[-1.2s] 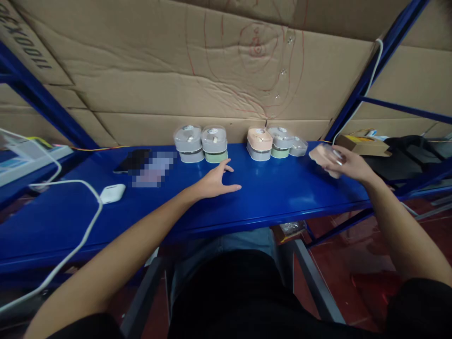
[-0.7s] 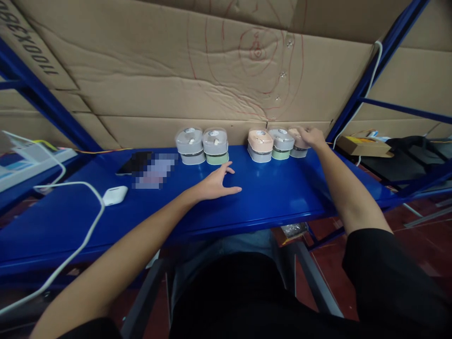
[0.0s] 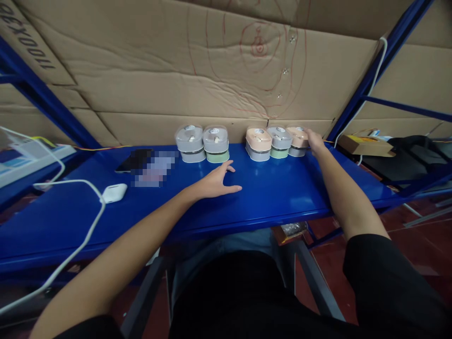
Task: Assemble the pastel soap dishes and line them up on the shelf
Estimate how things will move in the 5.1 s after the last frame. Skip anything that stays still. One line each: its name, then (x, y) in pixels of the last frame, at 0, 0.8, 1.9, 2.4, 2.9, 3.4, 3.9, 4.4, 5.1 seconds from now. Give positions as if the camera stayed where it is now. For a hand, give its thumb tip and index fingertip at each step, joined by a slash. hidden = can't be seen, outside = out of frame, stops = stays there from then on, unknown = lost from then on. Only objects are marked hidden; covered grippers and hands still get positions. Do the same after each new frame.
peach soap dish: (298, 137) (284, 137) stops
peach soap dish: (258, 139) (242, 140) stops
gray soap dish: (297, 151) (282, 152) stops
gray soap dish: (258, 155) (243, 157) (240, 154) stops
gray soap dish: (280, 137) (263, 138) stops
green soap dish: (279, 153) (263, 154) stops
gray soap dish: (215, 139) (215, 139) (215, 139) (217, 139) (216, 141) (218, 134) (246, 170) (244, 173) (244, 169)
clear plastic lid: hidden hidden hidden hidden hidden hidden (248, 165) (244, 169) (266, 154)
left hand: (240, 188)/(235, 161) (242, 187)/(237, 162) (244, 173)/(241, 156) (221, 162)/(222, 136) (217, 155)/(223, 138) (215, 152)/(215, 126) (231, 176)/(247, 163) (244, 192)/(241, 154) (241, 178)/(242, 174)
right hand: (303, 129)/(299, 133) (291, 129)/(287, 132) (292, 128)/(285, 135) unknown

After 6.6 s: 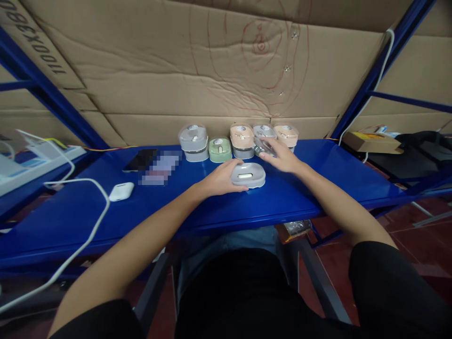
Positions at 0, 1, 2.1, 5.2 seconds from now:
gray soap dish: (248, 175) (243, 175) (244, 174) (302, 145)
clear plastic lid: (265, 147) (244, 171) (244, 171) hidden
left hand: (247, 190)/(245, 164) (246, 192)/(240, 153) (248, 192)/(239, 155) (231, 167)/(227, 148)
right hand: (258, 156)/(255, 140) (238, 186)/(238, 161) (241, 186)/(239, 163) (309, 133)/(308, 136)

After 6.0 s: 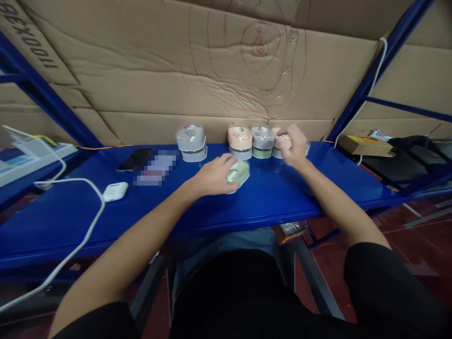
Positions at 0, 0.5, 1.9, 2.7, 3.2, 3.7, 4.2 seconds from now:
green soap dish: (237, 173) (248, 178) (227, 165) (249, 178) stops
clear plastic lid: hidden (248, 174) (271, 166) (273, 164) (273, 164) (267, 149) (254, 169)
left hand: (238, 185)/(240, 164) (248, 195)/(247, 161) (225, 179)/(221, 172) (246, 194)/(244, 184) (243, 195)/(248, 173) (242, 193)/(248, 172) (248, 196)/(243, 160)
right hand: (275, 137)/(271, 132) (245, 192)/(236, 157) (267, 178)/(263, 158) (268, 177)/(263, 159) (268, 177)/(263, 159) (262, 165)/(260, 143) (253, 182)/(242, 157)

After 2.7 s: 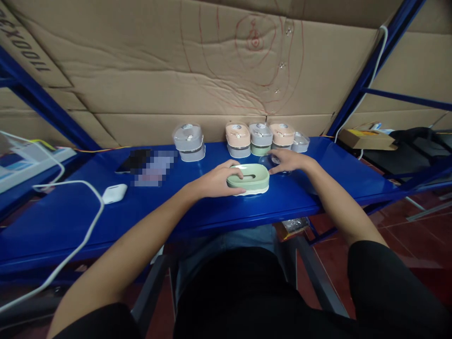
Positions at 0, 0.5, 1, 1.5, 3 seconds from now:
green soap dish: (248, 176) (250, 178) (250, 176) (251, 177) (271, 146)
clear plastic lid: (272, 161) (272, 161) (266, 146) (253, 167) hidden
left hand: (245, 193)/(243, 182) (242, 193)/(247, 171) (241, 191)/(247, 170) (247, 194)/(241, 158) (242, 181)/(235, 154)
right hand: (267, 175)/(262, 156) (267, 175)/(262, 157) (261, 162)/(258, 140) (252, 180)/(241, 155) (277, 156)/(270, 132)

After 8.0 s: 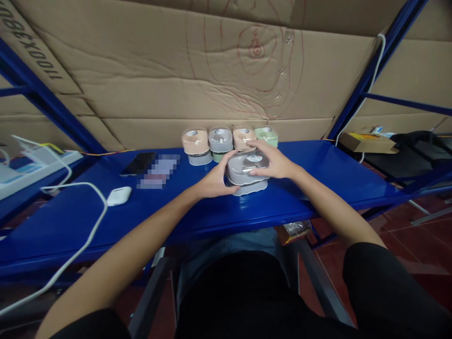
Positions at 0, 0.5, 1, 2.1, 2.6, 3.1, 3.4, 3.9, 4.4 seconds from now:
gray soap dish: (248, 167) (246, 167) (219, 154) (196, 167) (198, 170) (199, 176) (199, 177) (201, 175) (247, 167)
clear plastic lid: (249, 162) (248, 162) (274, 154) (274, 164) (274, 163) (274, 164) (273, 163) (275, 158) (258, 150)
left hand: (241, 190)/(240, 151) (247, 185)/(238, 152) (218, 166)/(216, 157) (199, 178)/(194, 171) (201, 182)/(196, 172) (203, 190)/(198, 178) (202, 193)/(196, 181) (200, 189)/(191, 162) (248, 183)/(238, 144)
right hand: (249, 174)/(243, 146) (245, 180)/(241, 150) (273, 154)/(274, 156) (276, 177)/(269, 159) (275, 177)/(268, 159) (275, 176)/(268, 159) (275, 176)/(268, 159) (274, 169)/(272, 154) (259, 166)/(252, 139)

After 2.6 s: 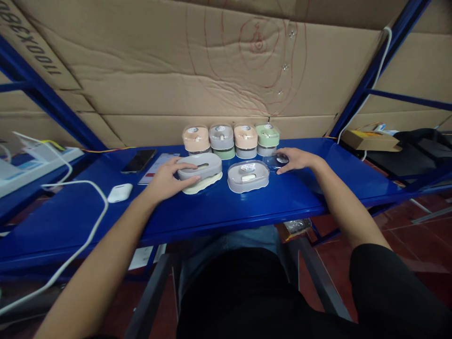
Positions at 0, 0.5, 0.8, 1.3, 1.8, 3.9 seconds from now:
gray soap dish: (199, 168) (201, 173) (200, 174) (202, 172) (249, 164) (286, 144)
clear plastic lid: (275, 161) (276, 161) (275, 161) (277, 156) (260, 148) hidden
left hand: (202, 179)/(197, 170) (205, 187)/(199, 175) (203, 191)/(197, 178) (201, 187)/(193, 159) (250, 180)/(239, 141) (249, 192)/(243, 158)
right hand: (277, 175)/(269, 156) (276, 174)/(270, 157) (277, 174)/(270, 157) (276, 167)/(274, 151) (261, 164)/(253, 136) (286, 137)/(292, 136)

